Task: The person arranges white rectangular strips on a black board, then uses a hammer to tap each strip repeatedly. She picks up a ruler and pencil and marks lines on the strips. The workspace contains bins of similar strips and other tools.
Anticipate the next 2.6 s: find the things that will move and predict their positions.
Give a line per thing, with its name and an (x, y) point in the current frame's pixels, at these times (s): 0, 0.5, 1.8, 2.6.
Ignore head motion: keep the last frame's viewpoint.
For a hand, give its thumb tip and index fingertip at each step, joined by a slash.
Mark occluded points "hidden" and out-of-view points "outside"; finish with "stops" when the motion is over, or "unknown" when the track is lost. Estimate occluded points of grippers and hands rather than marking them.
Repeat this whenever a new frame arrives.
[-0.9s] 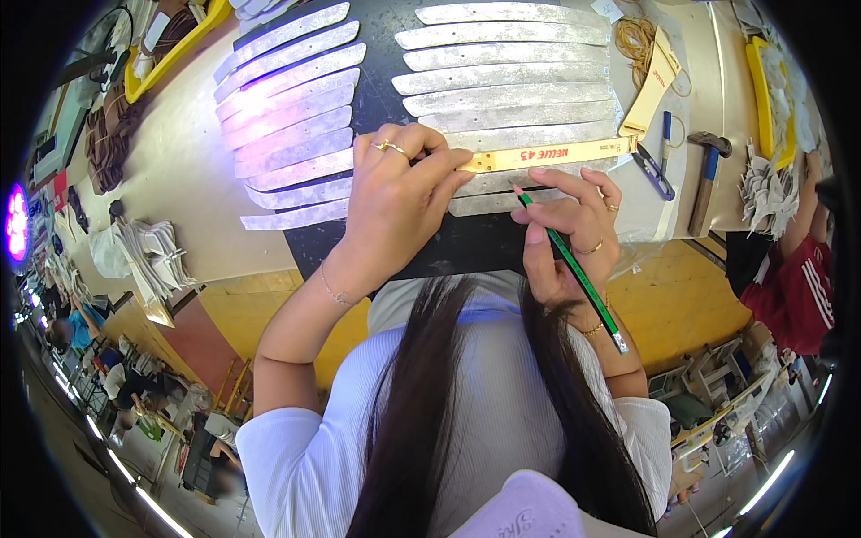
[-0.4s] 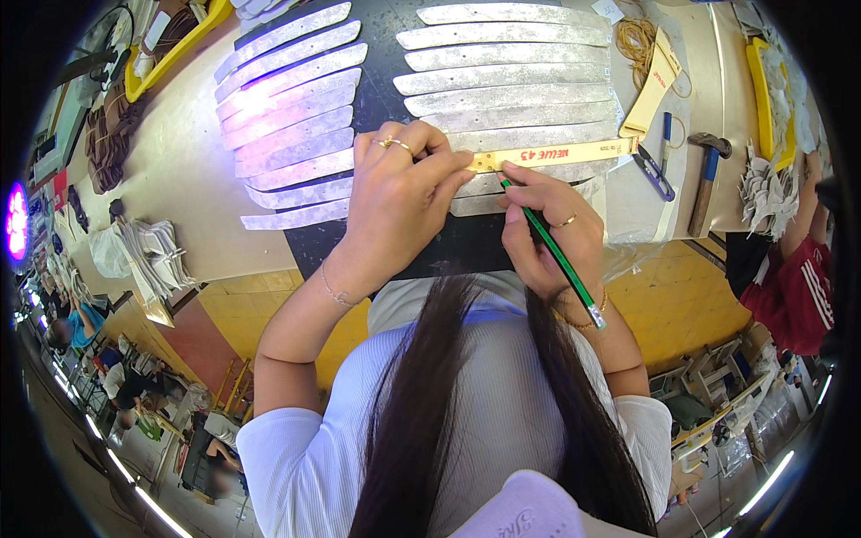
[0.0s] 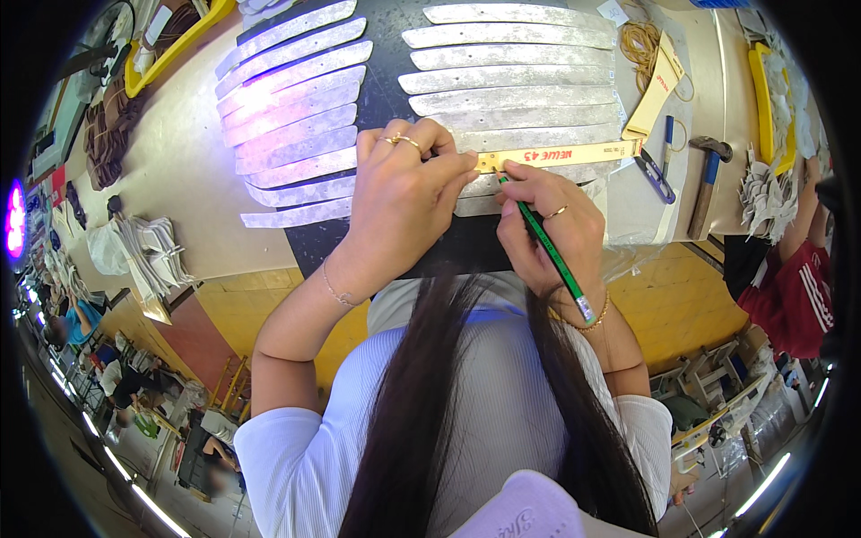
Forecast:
yellow template ruler with red lettering: (552, 156) (550, 142) (551, 135) (547, 118)
green and black pencil: (545, 243) (576, 246) (559, 219) (591, 230)
left hand: (469, 176)/(468, 166) (466, 167)/(466, 145) (470, 156)/(471, 141) (466, 140)/(465, 120)
right hand: (507, 207)/(512, 187) (538, 210)/(546, 191) (514, 181)/(517, 166) (546, 182)/(547, 175)

